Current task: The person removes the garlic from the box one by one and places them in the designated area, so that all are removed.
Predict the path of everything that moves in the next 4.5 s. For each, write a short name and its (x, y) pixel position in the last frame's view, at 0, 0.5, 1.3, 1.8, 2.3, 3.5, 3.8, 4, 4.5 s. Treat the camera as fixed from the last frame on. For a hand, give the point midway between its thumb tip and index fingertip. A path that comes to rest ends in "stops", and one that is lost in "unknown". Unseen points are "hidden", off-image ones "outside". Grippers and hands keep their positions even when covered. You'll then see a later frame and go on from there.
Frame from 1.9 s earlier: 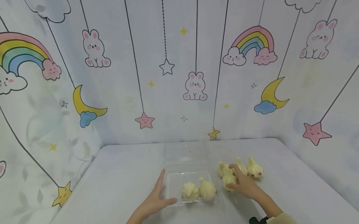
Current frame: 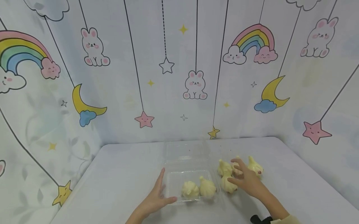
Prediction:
right hand: (230, 171) (219, 170) (199, 179) (191, 184) (186, 186) (181, 190) (182, 189) stops

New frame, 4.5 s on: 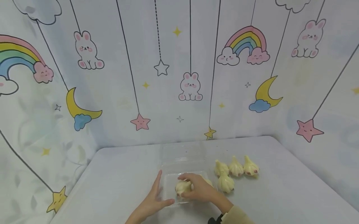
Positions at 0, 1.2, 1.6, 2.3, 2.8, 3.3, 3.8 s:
pale yellow garlic bulb: (183, 188) (193, 181) (202, 178) (220, 171) (227, 171) (236, 170) (239, 171)
right hand: (180, 188) (190, 182) (199, 177) (220, 166) (228, 164) (238, 165) (242, 166)

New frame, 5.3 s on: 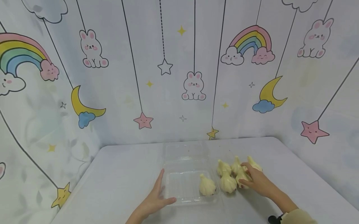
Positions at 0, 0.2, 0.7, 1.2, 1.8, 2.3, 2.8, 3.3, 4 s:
pale yellow garlic bulb: (208, 186) (208, 186) (208, 186) (208, 186) (208, 186) (208, 186) (208, 186) (204, 186) (200, 184)
right hand: (241, 174) (241, 174) (241, 167) (223, 173) (207, 179) (203, 181) (200, 185) (197, 184) (197, 183)

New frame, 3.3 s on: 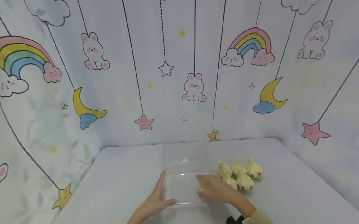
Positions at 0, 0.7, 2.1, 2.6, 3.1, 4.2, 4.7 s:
pale yellow garlic bulb: (205, 187) (201, 185) (221, 175) (232, 173) (243, 171) (258, 174) (261, 176)
right hand: (198, 185) (197, 185) (220, 172) (231, 170) (243, 169) (258, 171) (260, 175)

